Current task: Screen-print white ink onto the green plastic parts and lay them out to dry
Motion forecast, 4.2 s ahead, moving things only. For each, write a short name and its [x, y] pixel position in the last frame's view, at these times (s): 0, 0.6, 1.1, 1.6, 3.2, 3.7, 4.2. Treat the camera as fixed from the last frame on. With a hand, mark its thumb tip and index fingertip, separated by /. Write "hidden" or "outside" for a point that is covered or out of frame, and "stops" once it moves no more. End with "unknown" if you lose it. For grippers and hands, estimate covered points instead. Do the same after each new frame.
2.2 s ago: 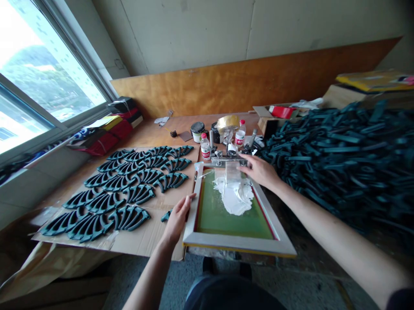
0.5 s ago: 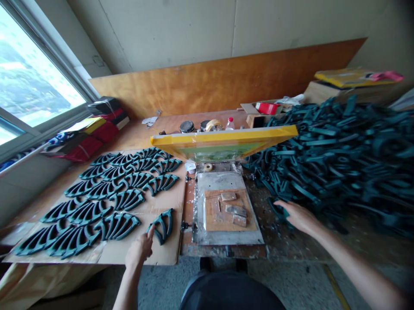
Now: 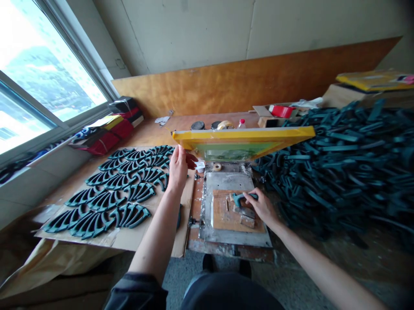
screen-printing frame with green mesh: [236, 145] [233, 196] [227, 207] [227, 207] [227, 207] [227, 207] [233, 201]
ink squeegee: [231, 168] [231, 168] [233, 198] [235, 212] hidden hidden [231, 167]
green plastic handle: [243, 199] hidden hidden hidden [156, 233] [153, 227] [153, 227]
green plastic handle: hidden hidden hidden hidden [264, 182] [241, 198] hidden
left hand: [180, 146]/[189, 152] [186, 186]/[194, 188] [199, 212]/[194, 202] [199, 211]/[193, 203] [159, 228]/[165, 239] [171, 186]/[175, 187] [188, 192]/[195, 193]
right hand: [244, 194]/[248, 198] [262, 188]/[262, 189] [236, 199]/[234, 202] [239, 210]/[234, 212] [274, 187]/[272, 190] [254, 200]/[243, 194] [258, 180]/[255, 175]

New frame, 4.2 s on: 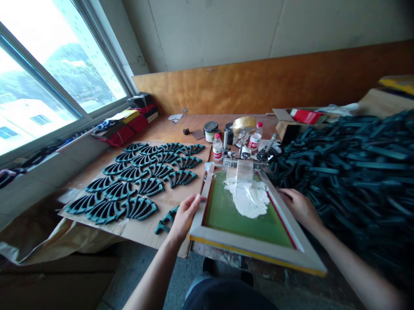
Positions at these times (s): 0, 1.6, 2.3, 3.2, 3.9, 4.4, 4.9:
screen-printing frame with green mesh: [245, 209] [262, 157] [257, 153] [257, 153] [257, 153] [257, 153] [247, 205]
green plastic handle: [185, 214] [185, 214] [185, 214] [186, 213] [186, 195] stops
green plastic handle: [178, 218] [178, 218] [178, 218] [180, 214] [181, 195] stops
green plastic handle: [169, 223] [169, 223] [169, 223] [172, 220] [173, 195] stops
green plastic handle: [162, 226] [162, 226] [162, 226] [164, 227] [166, 196] stops
green plastic handle: hidden [249, 211] [164, 233] [156, 236] [159, 201] stops
left hand: [200, 195]/[205, 196] [195, 151]/[206, 156] [167, 230]/[174, 234] [186, 224]/[176, 219] [185, 206]/[180, 198] [190, 183]/[187, 177] [199, 186]/[205, 188]
right hand: [275, 190]/[272, 184] [261, 199]/[267, 201] unknown

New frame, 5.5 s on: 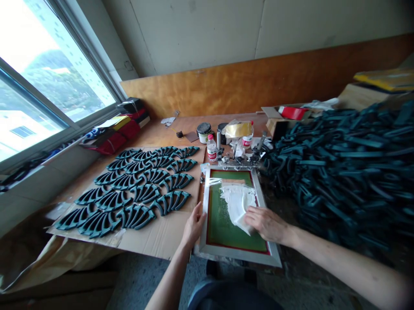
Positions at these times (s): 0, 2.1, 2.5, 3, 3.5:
screen-printing frame with green mesh: [236, 212] [236, 212] [247, 150] [237, 211] [235, 212]
ink squeegee: [245, 221] hidden hidden [240, 181] [246, 221]
green plastic handle: hidden [281, 212] [245, 209] hidden hidden
left hand: [204, 213]/[200, 203] [190, 190]/[191, 194] [187, 148]/[198, 158] [204, 216]/[202, 208] [205, 220]/[201, 209]
right hand: [253, 217]/[249, 222] [277, 217]/[271, 203] [243, 206]/[247, 208] [268, 183]/[268, 178] [254, 218]/[251, 223]

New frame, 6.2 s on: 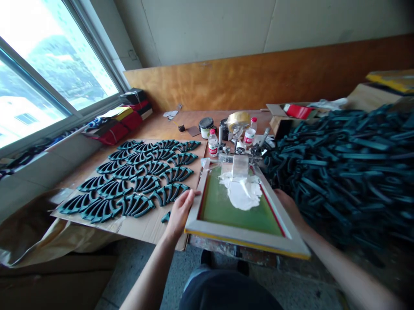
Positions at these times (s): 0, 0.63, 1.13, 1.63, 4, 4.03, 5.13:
screen-printing frame with green mesh: [238, 202] [232, 207] [232, 207] [250, 148] [239, 187] [240, 191] [235, 205]
ink squeegee: [240, 167] [241, 213] [239, 183] hidden [246, 159] [246, 159] [246, 202]
green plastic handle: hidden hidden hidden [244, 205] [167, 222] stops
left hand: [194, 190]/[199, 189] [202, 211]/[197, 203] [203, 208]/[196, 200] [190, 147]/[200, 149] [190, 172]/[201, 175] [192, 176]/[201, 180] [203, 206]/[200, 198]

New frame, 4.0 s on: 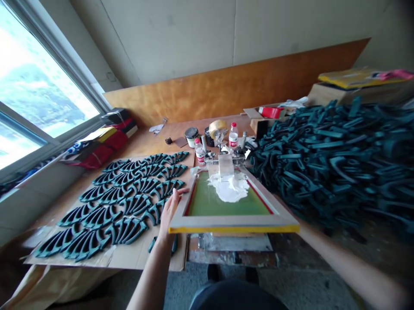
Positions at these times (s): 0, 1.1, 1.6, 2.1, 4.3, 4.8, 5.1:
screen-printing frame with green mesh: [226, 196] [227, 211] [227, 211] [226, 155] [194, 154] stops
ink squeegee: [226, 166] [231, 206] [226, 180] hidden hidden hidden hidden
green plastic handle: hidden hidden hidden [234, 209] [150, 251] hidden hidden
left hand: [178, 190]/[189, 191] [197, 217]/[193, 210] [196, 214]/[190, 206] [175, 160]/[184, 162] [151, 263]/[157, 247] unknown
right hand: [252, 200]/[248, 202] [239, 210]/[238, 215] [228, 187]/[222, 174] [242, 204]/[246, 204] [240, 207]/[235, 204] [232, 216]/[230, 210] [226, 228]/[222, 207]

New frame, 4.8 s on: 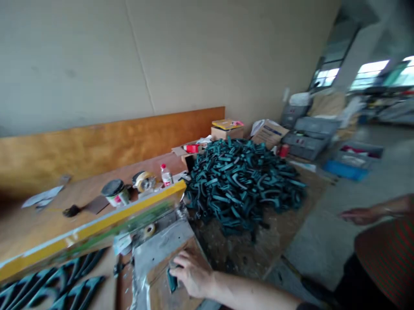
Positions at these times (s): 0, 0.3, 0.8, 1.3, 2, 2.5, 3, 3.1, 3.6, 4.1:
screen-printing frame with green mesh: [97, 234] [97, 234] [147, 243] [165, 286] [165, 286] [165, 286] [141, 234] [135, 215] [131, 218] [131, 218]
ink squeegee: hidden hidden [143, 218] [149, 250] [157, 309] [142, 270] [137, 217] hidden hidden hidden
green plastic handle: [173, 276] [176, 273] [180, 270] [180, 270] [180, 270] [180, 270] [180, 270] [178, 270] outside hidden
right hand: [176, 286]/[173, 278] outside/[162, 282] [198, 237]/[194, 238] [165, 247]/[159, 239] [183, 283]/[182, 292] [168, 266]/[159, 260] [186, 232]/[190, 230] [185, 254]/[191, 250] outside outside

